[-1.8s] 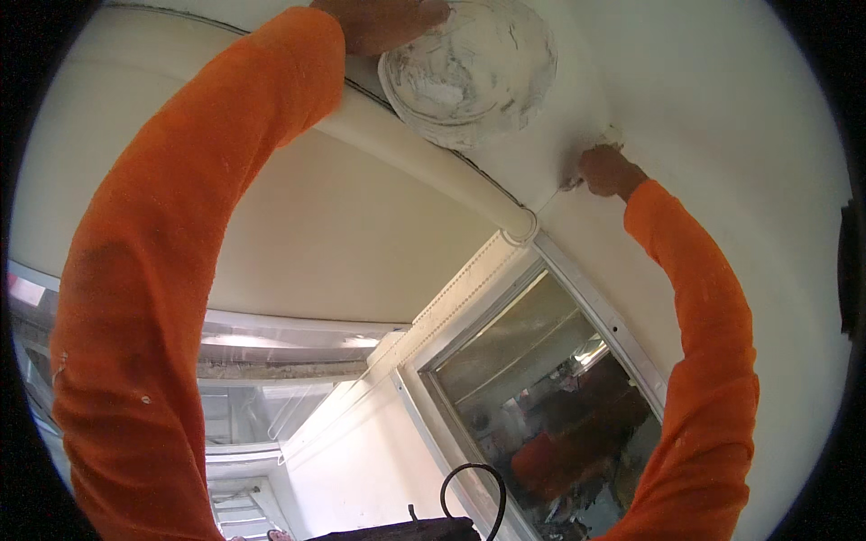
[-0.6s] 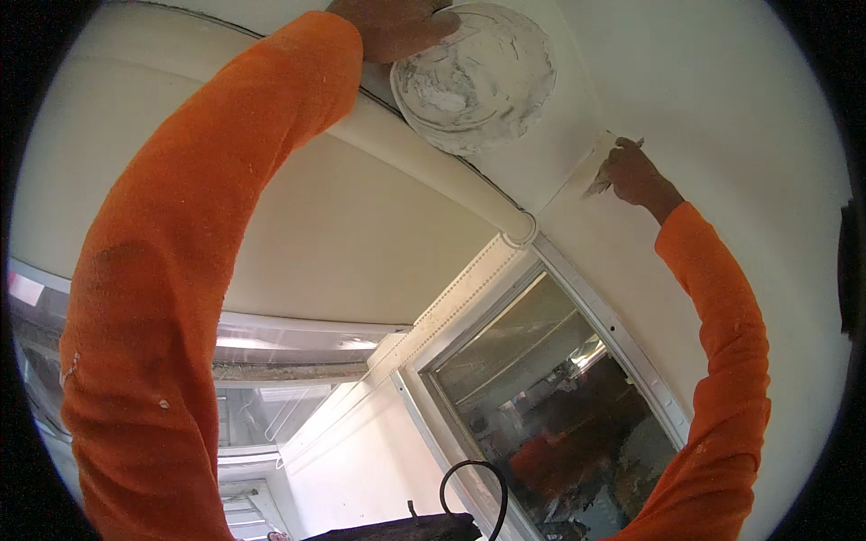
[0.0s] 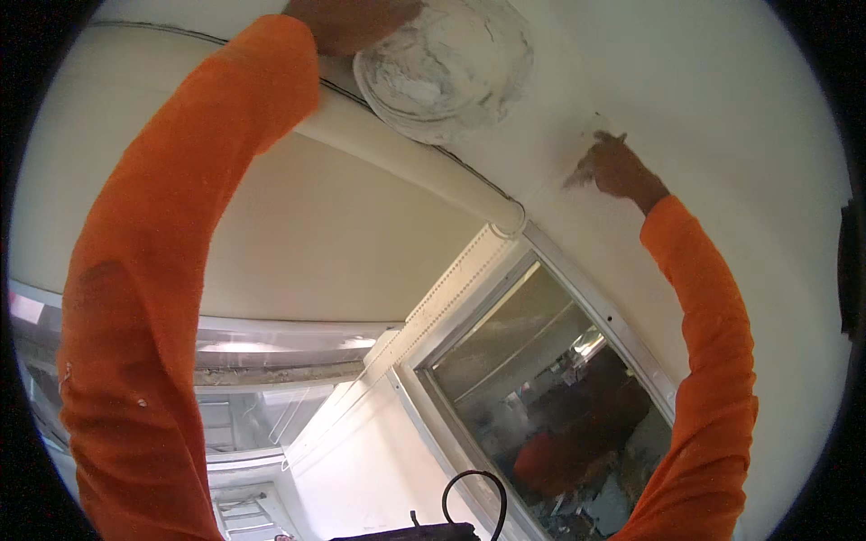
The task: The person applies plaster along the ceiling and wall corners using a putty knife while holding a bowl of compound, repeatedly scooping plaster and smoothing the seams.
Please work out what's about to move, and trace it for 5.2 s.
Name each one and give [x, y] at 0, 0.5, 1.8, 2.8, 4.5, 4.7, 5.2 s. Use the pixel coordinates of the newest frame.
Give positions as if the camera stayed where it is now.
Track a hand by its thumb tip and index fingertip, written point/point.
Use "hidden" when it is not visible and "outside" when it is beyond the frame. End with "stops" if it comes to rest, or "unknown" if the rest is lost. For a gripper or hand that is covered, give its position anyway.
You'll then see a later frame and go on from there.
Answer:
red putty scraper: [586, 166] [596, 154] [612, 126] [591, 199] [602, 147] [620, 146] [628, 157]
left hand: [416, 11]/outside [432, 5]/outside [421, 9]/outside [420, 18]/outside [428, 9]/outside [435, 9]/outside [426, 8]/outside
right hand: [599, 188]/[585, 166] [600, 174]/[595, 161] [624, 136]/[602, 126] [605, 208]/[598, 200] [574, 126]/[595, 126] [602, 128]/[622, 128] [594, 162]/[592, 149]

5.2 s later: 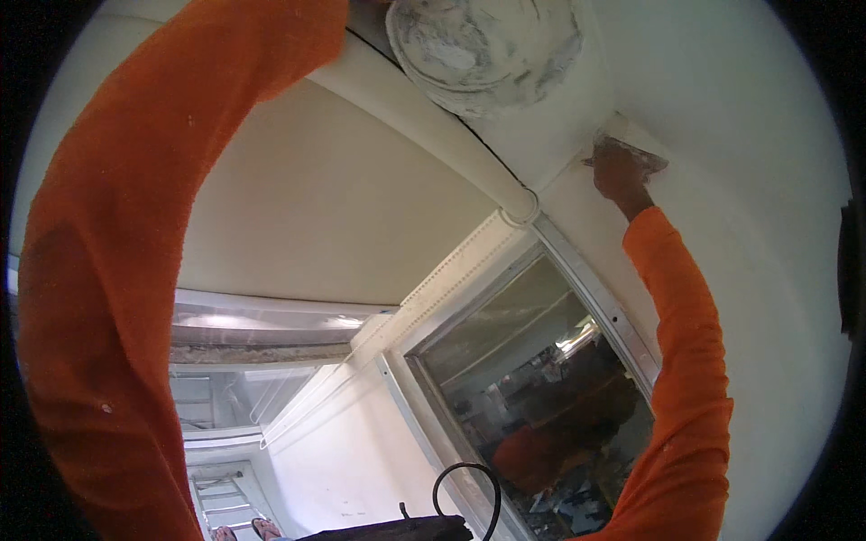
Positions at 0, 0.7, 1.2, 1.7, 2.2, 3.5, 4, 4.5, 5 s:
plastic bowl of plaster: [483, 43] [487, 44] [486, 47] [492, 55] [485, 52] [448, 31] [289, 440] outside outside
red putty scraper: [633, 156] [601, 131] [598, 144] [631, 133] [623, 113] [601, 283] [446, 442] [349, 503] [367, 536]
left hand: outside outside outside outside outside outside [194, 440]/[205, 393] outside/[215, 524] outside/[235, 519]
right hand: [599, 157]/[598, 144] [609, 131]/[608, 126] [599, 138]/[607, 134] [604, 123]/[609, 119] [624, 114]/[628, 110] [617, 284]/[610, 269] [468, 426]/[468, 401] [358, 485]/[344, 472] [399, 538]/[373, 531]

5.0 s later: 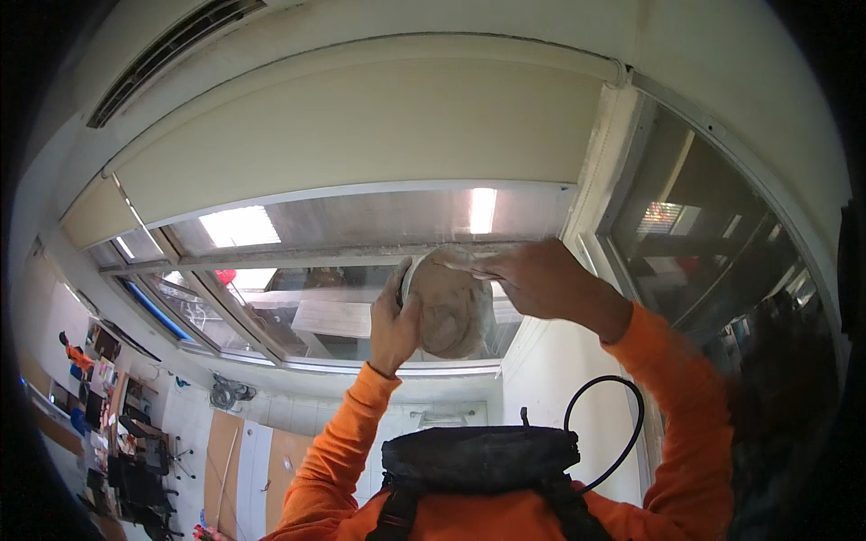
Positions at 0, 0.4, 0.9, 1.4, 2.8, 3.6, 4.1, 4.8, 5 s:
plastic bowl of plaster: [449, 302] [446, 321] [433, 283] [416, 122] [484, 8] [484, 8] [479, 12] [481, 3] [482, 3]
red putty scraper: [474, 264] [452, 272] [483, 315] [629, 59] [647, 38] [648, 42] [646, 38] [668, 3] [673, 19]
left hand: [414, 296]/[406, 261] [425, 307]/[417, 275] [416, 287]/[402, 250] [369, 131]/[365, 115] outside outside outside outside unknown
right hand: [498, 277]/[480, 264] [478, 283]/[472, 276] [476, 314]/[477, 297] [646, 82]/[627, 58] [656, 41]/[653, 45] [663, 53]/[652, 52] [660, 72]/[637, 57] [654, 24]/[653, 19] [648, 40]/[649, 35]

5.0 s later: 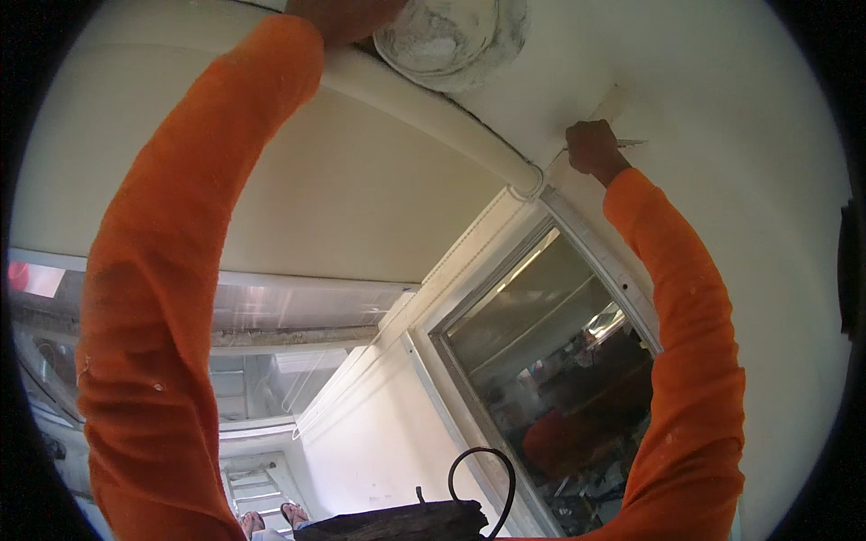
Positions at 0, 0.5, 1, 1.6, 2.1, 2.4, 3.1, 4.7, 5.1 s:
red putty scraper: [617, 142] [561, 145] [583, 155] [589, 122] [581, 137] [619, 116] [604, 142] [568, 145] [607, 125]
right hand: [573, 149]/[576, 142] [574, 143]/[574, 139] [574, 195]/[555, 170] [582, 157]/[580, 149] [568, 173]/[566, 164] [588, 136]/[591, 131] [567, 150]/[569, 146] [563, 161]/[559, 159] [596, 148]/[590, 142]

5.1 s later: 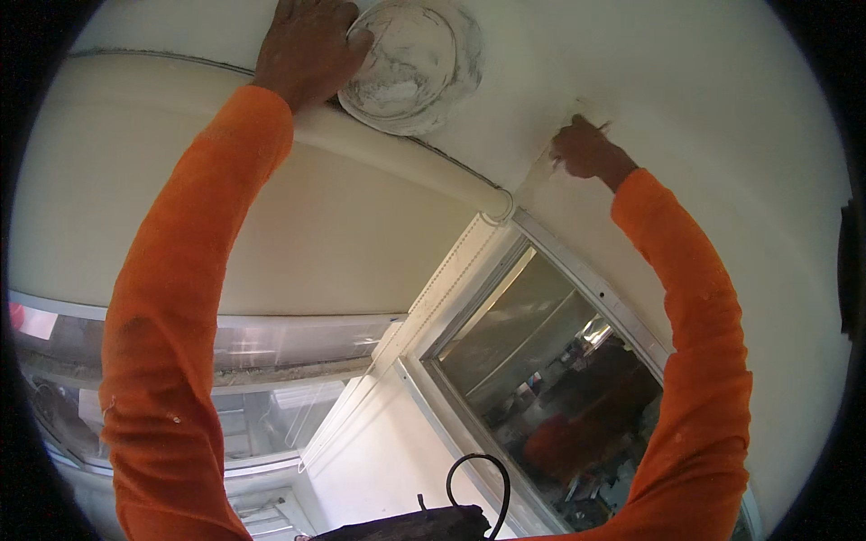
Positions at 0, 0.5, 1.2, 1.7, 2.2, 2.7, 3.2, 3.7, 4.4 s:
red putty scraper: [578, 143] [574, 141] [594, 143] [611, 129] [605, 118] [598, 134] [607, 116] [585, 141] [621, 122]
right hand: [569, 167]/[563, 162] [577, 182]/[550, 164] [554, 150]/[560, 148] [557, 136]/[564, 135] [564, 129]/[566, 128] [564, 143]/[565, 139] [567, 119]/[570, 116] [545, 151]/[548, 148] [572, 127]/[574, 128]

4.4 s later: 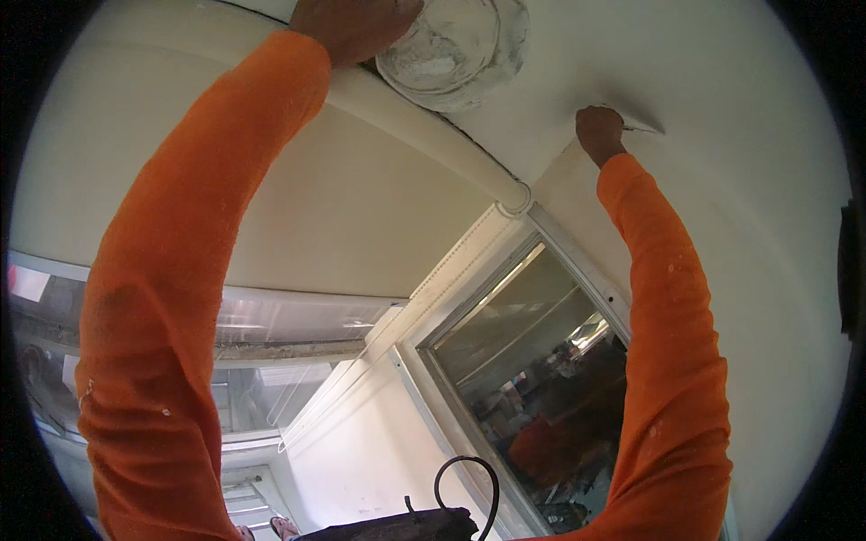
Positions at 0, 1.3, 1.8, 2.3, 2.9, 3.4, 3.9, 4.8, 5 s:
plastic bowl of plaster: [451, 46] [443, 53] [444, 52] [440, 52] [447, 45] [440, 40] [432, 47] [421, 48] [425, 47]
red putty scraper: [632, 127] [605, 136] [591, 156] [630, 129] [631, 131] [614, 138] [603, 138] [606, 128] [584, 140]
left hand: [405, 2]/outside [399, 7]/outside [404, 2]/outside [397, 3]/outside [399, 5]/outside [385, 4]/outside [379, 10]/outside [365, 12]/outside [365, 12]/outside
right hand: [583, 127]/[585, 128] [564, 146]/[565, 143] [547, 164]/[549, 159] [590, 120]/[593, 117] [584, 132]/[586, 133] [562, 151]/[565, 145] [554, 141]/[558, 140] [557, 131]/[562, 124] [547, 147]/[550, 140]

